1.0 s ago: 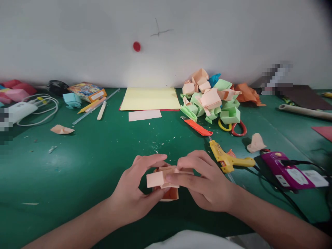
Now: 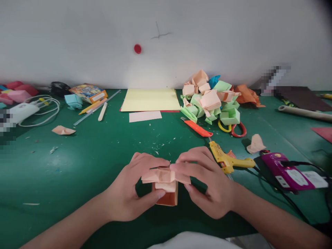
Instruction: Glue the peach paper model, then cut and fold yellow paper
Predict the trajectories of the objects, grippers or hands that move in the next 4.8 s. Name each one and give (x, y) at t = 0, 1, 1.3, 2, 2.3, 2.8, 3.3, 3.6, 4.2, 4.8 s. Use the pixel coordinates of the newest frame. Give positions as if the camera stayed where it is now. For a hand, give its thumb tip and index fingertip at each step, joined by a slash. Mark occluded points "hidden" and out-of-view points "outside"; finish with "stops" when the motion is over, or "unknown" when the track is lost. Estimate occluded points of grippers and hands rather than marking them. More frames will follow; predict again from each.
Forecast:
peach paper model: (166, 185) (166, 188) (167, 188) (169, 188) stops
left hand: (162, 189)/(168, 166) (161, 195)/(169, 172) (161, 190)/(169, 173) (159, 196)/(173, 193) (159, 196)/(174, 197) (160, 196)/(171, 183) (160, 198)/(170, 179) (156, 199)/(169, 182) (155, 203)/(171, 182) (157, 202)/(170, 178)
right hand: (192, 182)/(173, 169) (179, 218)/(167, 159) (174, 211)/(169, 156) (178, 208)/(172, 157) (177, 211)/(171, 160) (178, 208)/(170, 160) (177, 207)/(169, 161) (177, 206)/(169, 160) (178, 202)/(171, 159) (178, 195)/(167, 162)

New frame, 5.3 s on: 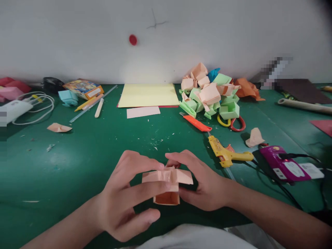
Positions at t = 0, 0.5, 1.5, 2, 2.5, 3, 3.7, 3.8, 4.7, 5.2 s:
left hand: (152, 206)/(170, 185) (151, 195)/(169, 178) (152, 211)/(172, 187) (152, 196)/(166, 175) (158, 221)/(171, 193) (155, 211)/(170, 182) (155, 215)/(170, 188) (159, 214)/(170, 190) (158, 199)/(165, 173) (161, 213)/(170, 188)

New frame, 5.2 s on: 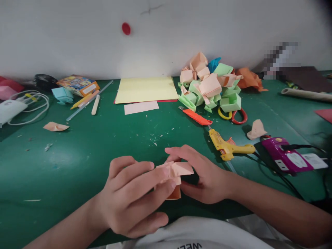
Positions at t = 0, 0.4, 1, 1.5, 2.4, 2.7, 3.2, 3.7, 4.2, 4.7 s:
left hand: (161, 209)/(170, 183) (160, 196)/(171, 179) (156, 195)/(172, 178) (156, 186)/(167, 165) (156, 194)/(170, 174) (158, 198)/(169, 183) (158, 201)/(170, 185) (152, 208)/(168, 187) (151, 196)/(166, 166) (153, 200)/(168, 172)
right hand: (182, 182)/(166, 151) (179, 179)/(167, 148) (179, 181)/(168, 149) (183, 180)/(167, 149) (180, 179)/(167, 147) (183, 180)/(167, 148) (176, 189)/(166, 150) (172, 191)/(163, 168) (175, 184)/(166, 164) (176, 183)/(164, 156)

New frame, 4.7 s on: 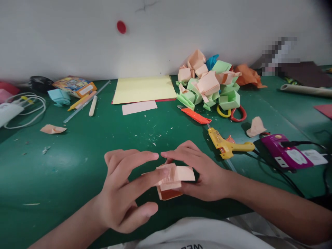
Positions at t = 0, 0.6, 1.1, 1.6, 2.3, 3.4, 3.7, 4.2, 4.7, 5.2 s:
left hand: (151, 203)/(166, 174) (156, 209)/(169, 185) (154, 197)/(167, 172) (149, 212)/(163, 192) (150, 211)/(151, 181) (157, 158)/(162, 157) (157, 156)/(161, 159) (155, 158)/(159, 156) (148, 154)/(152, 155) (158, 192)/(166, 182)
right hand: (176, 184)/(162, 157) (173, 184)/(162, 154) (179, 179)/(162, 153) (178, 180)/(164, 151) (179, 180)/(164, 151) (173, 189)/(160, 160) (174, 188)/(159, 163) (175, 185)/(159, 160) (176, 184)/(157, 162) (176, 178)/(162, 155)

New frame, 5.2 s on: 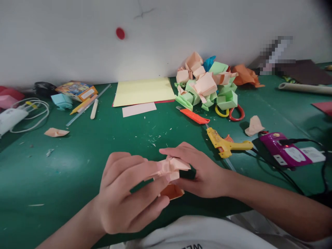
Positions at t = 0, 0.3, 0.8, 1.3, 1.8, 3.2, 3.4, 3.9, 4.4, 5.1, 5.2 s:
left hand: (157, 190)/(165, 180) (159, 189)/(165, 182) (159, 182)/(167, 178) (146, 183)/(162, 174) (151, 184)/(164, 164) (155, 184)/(164, 164) (155, 184)/(165, 166) (154, 182)/(167, 169) (151, 179)/(165, 170) (160, 192)/(172, 179) (160, 192)/(171, 178)
right hand: (175, 177)/(161, 154) (174, 177)/(160, 157) (173, 192)/(161, 158) (172, 191)/(162, 165) (171, 192)/(161, 164) (171, 189)/(162, 165) (172, 187)/(161, 165) (171, 187)/(161, 164) (170, 189)/(160, 165) (170, 184)/(161, 164) (170, 184)/(162, 164)

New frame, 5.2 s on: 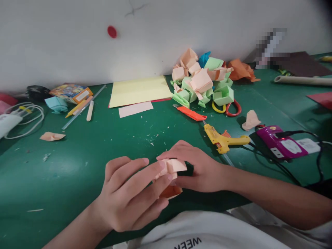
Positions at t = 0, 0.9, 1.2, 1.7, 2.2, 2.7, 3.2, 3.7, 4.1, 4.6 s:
peach paper model: (167, 177) (166, 178) (166, 178) (166, 178) (166, 178) (166, 178) (167, 178) (165, 178) (165, 184) (164, 193)
left hand: (158, 191)/(169, 177) (151, 191)/(167, 175) (152, 183)/(163, 165) (151, 199)/(161, 182) (151, 194)/(164, 178) (148, 185)/(160, 166) (149, 183)/(161, 164) (133, 169)/(136, 175) (110, 136)/(112, 134) (122, 133)/(121, 135)
right hand: (168, 183)/(159, 164) (168, 185)/(159, 164) (168, 187)/(160, 164) (168, 185)/(160, 164) (169, 184)/(159, 164) (169, 185)/(160, 164) (169, 183)/(160, 163) (170, 182)/(159, 161) (171, 192)/(159, 169) (174, 213)/(157, 183)

